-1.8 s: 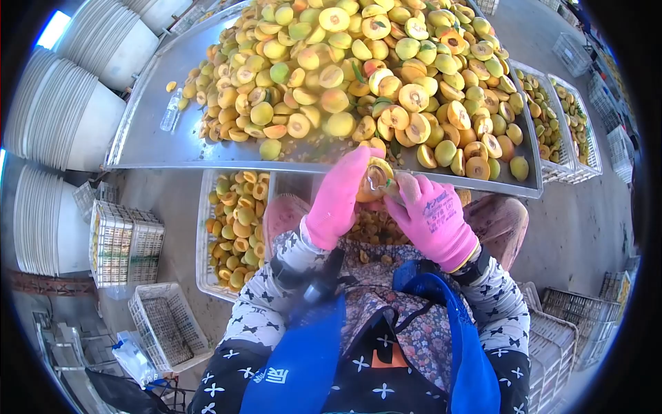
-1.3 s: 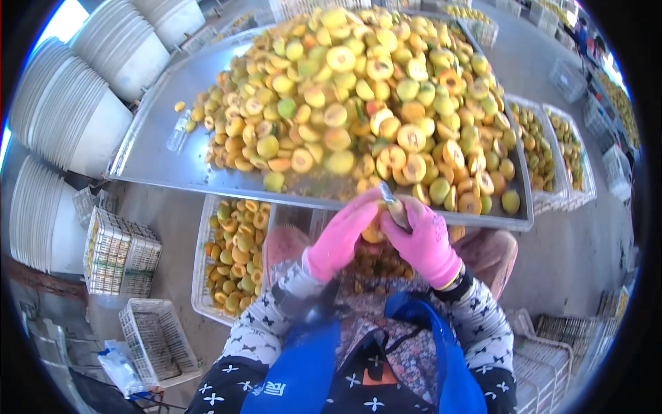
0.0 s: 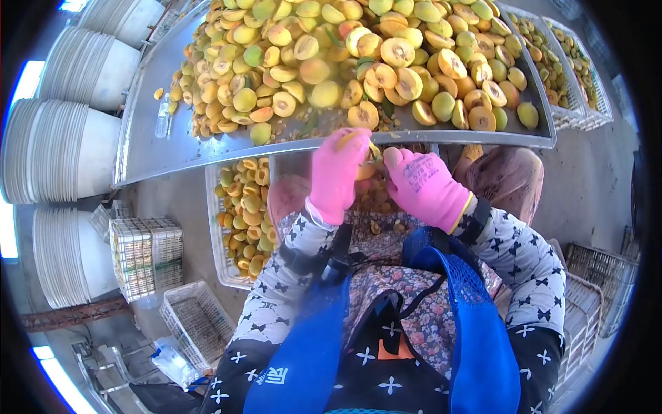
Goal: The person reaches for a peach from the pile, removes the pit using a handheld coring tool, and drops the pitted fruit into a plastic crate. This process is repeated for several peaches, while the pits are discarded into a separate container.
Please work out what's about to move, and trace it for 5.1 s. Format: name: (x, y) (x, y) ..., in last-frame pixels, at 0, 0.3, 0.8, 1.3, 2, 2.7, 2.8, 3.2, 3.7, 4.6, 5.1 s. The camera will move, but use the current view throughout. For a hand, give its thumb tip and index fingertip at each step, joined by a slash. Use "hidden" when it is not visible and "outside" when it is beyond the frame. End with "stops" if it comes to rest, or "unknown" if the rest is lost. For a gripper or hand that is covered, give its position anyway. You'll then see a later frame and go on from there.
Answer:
metal coring tool with handle: (380, 159) (374, 169) (369, 180) (390, 192) (410, 184) (405, 159) (408, 153) (395, 144) (387, 144) (377, 170) (382, 177)
yellow peach half: (361, 157) (355, 154) (359, 153) (333, 165) hidden hidden hidden hidden hidden hidden hidden
yellow peach half: (326, 94) (326, 94) (326, 94) (326, 94) (321, 93) (339, 105) (338, 103) (365, 127) (370, 141) (364, 144) (374, 149)
left hand: (364, 150)/(365, 136) (341, 127)/(361, 129) (339, 129)/(358, 128) (317, 137)/(333, 142) (330, 110)/(339, 88) (339, 105)/(337, 86) (320, 106)/(330, 73) (345, 110)/(359, 85) (364, 120)/(364, 97) (339, 109)/(363, 101) (353, 112)/(374, 113)
right hand: (387, 180)/(393, 166) (372, 189)/(382, 175) (364, 205)/(370, 197) (395, 217)/(401, 212) (412, 199)/(424, 186) (401, 178)/(403, 155) (402, 171)/(406, 143) (390, 160)/(398, 137) (392, 167)/(397, 143) (369, 199)/(372, 198) (374, 203)/(378, 204)

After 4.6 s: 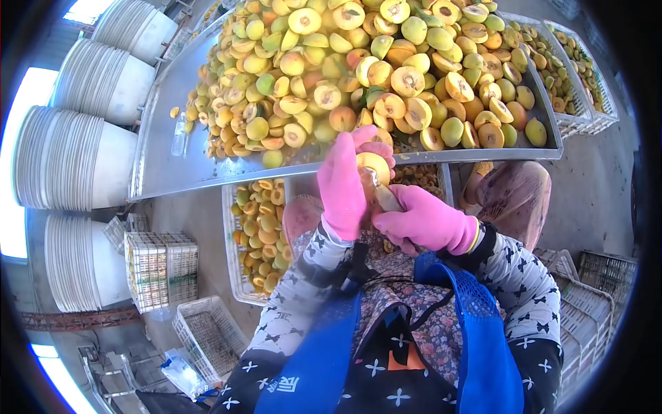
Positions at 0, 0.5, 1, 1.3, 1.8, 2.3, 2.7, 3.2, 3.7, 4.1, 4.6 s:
metal coring tool with handle: (385, 197) (390, 202) (385, 208) (392, 217) (401, 217) (412, 194) (406, 205) (366, 188) (382, 188) (373, 200) (371, 203)
yellow peach half: (372, 172) (382, 175) (374, 182) (373, 192) hidden hidden hidden hidden hidden hidden hidden
yellow-green peach half: (258, 128) (258, 128) (258, 128) (258, 128) (258, 128) (258, 128) (250, 125) (330, 172) (359, 179) stops
left hand: (348, 140)/(371, 130) (361, 141)/(382, 139) (360, 148)/(387, 160) (365, 156)/(391, 171) (370, 202)/(363, 207) (271, 195)/(263, 188) (260, 124)/(243, 119) (291, 159)/(319, 139) (347, 168)/(358, 152) (326, 155)/(356, 156) (332, 158)/(360, 160)
right hand: (377, 224)/(380, 222) (383, 227)/(386, 227) (379, 234)/(381, 234) (385, 248)/(384, 250) (398, 228)/(408, 227) (403, 208)/(409, 206) (398, 217)/(404, 215) (361, 202)/(367, 182) (383, 209)/(391, 193) (368, 220)/(374, 202) (370, 224)/(377, 210)

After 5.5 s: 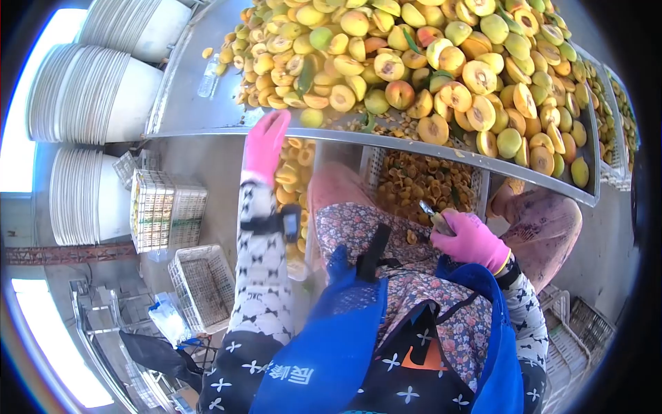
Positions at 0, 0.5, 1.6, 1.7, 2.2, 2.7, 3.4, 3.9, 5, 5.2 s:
metal coring tool with handle: (439, 220) (445, 209) (434, 194) (439, 194) (436, 202) (443, 231) (485, 195) (449, 202) (436, 202) (439, 202)
greenish peach half: (311, 118) (297, 110) (428, 184) (433, 189) (438, 185) (441, 203) hidden hidden hidden hidden
orange-yellow peach half: (316, 100) (316, 100) (316, 100) (316, 100) (316, 100) (316, 100) (317, 100) (358, 137) (426, 178) (428, 178)
left hand: (292, 123)/(289, 117) (306, 111)/(295, 99) (428, 161)/(438, 145) (434, 164)/(443, 150) (433, 159)/(452, 151) (453, 157)/(462, 186) (321, 105)/(303, 98) (336, 116)/(363, 105) (427, 163)/(434, 149) (424, 147)/(441, 150)
right hand: (436, 237)/(446, 230) (436, 224)/(447, 218) (430, 217)/(443, 202) (434, 216)/(446, 202) (425, 222)/(438, 205) (431, 261)/(430, 259) (479, 208)/(490, 202) (452, 216)/(454, 200) (428, 219)/(443, 210) (427, 225)/(437, 213)

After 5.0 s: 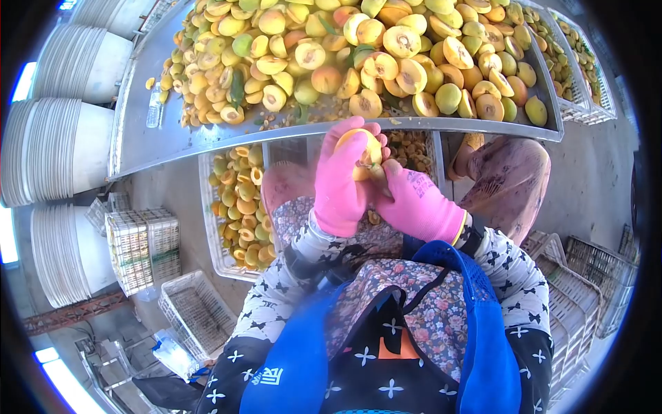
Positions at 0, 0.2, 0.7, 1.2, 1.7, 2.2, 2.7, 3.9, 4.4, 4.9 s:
metal coring tool with handle: (378, 175) (380, 174) (396, 181) (394, 183) (418, 167) (407, 134) (402, 140) (378, 168) (383, 177) (411, 197)
yellow peach half: hidden hidden hidden hidden hidden (372, 104) (379, 124) (373, 143) (380, 148) hidden
left hand: (352, 137)/(359, 122) (343, 122)/(366, 120) (345, 115)/(373, 127) (297, 96)/(286, 82) (386, 81)/(379, 53) (344, 86)/(369, 68) (383, 107)/(383, 89) (372, 116)/(372, 113) (366, 106)/(397, 128) (249, 162)/(244, 153)
right hand: (374, 194)/(387, 181) (372, 200)/(381, 186) (390, 219)/(395, 220) (393, 202)/(406, 191) (411, 185)/(420, 176) (401, 154)/(408, 124) (396, 164)/(409, 144) (377, 195)/(385, 177) (374, 213)/(373, 216) (411, 208)/(421, 196)

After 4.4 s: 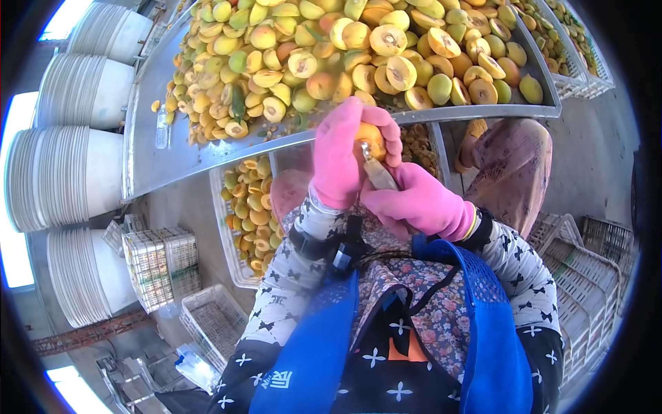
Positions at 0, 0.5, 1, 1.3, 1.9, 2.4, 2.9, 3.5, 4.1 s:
metal coring tool with handle: (376, 172) (413, 191) (449, 175) (428, 158) (380, 148) (384, 133) (365, 173) (413, 192) (401, 169)
yellow peach half: (274, 109) (274, 109) (272, 109) (273, 105) (302, 105) (355, 122) (352, 135) hidden hidden
left hand: (350, 104)/(383, 122) (253, 172)/(248, 164) (269, 103)/(249, 109) (274, 104)/(259, 114) (286, 98)/(297, 77) (356, 111)/(352, 85) (309, 94)/(355, 104) (237, 160)/(238, 155) (287, 96)/(275, 98)
right hand: (371, 207)/(371, 210) (414, 202)/(423, 189) (450, 189)/(457, 176) (427, 175)/(431, 159) (376, 172)/(381, 142) (388, 152)/(389, 123) (364, 200)/(365, 189) (418, 209)/(427, 192) (401, 191)/(406, 174)

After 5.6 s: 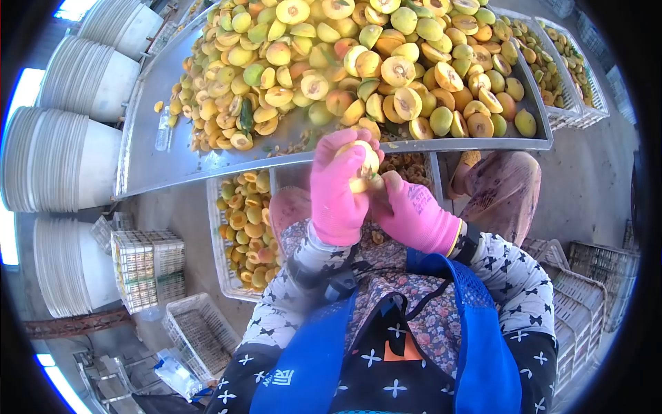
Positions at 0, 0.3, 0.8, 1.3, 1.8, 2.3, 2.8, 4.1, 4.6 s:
metal coring tool with handle: (376, 184) (385, 191) (387, 165) (383, 181) (376, 193) (368, 195) (377, 201) (388, 215) (396, 213)
yellow peach half: (359, 166) (369, 182) (358, 170) (361, 168) (362, 169) (360, 168) (368, 176) (378, 191) (232, 242)
left hand: (355, 152)/(354, 134) (367, 159)/(378, 153) (358, 161)/(362, 136) (340, 150)/(355, 131) (358, 148)/(363, 137) (327, 139)/(358, 139) (343, 140)/(371, 153) (371, 159)/(390, 174) (237, 239)/(227, 228)
right hand: (376, 211)/(385, 192) (393, 206)/(397, 191) (391, 178)/(395, 162) (389, 200)/(395, 180) (371, 218)/(380, 201) (366, 218)/(374, 201) (371, 224)/(376, 217) (386, 237)/(391, 229) (396, 230)/(397, 222)

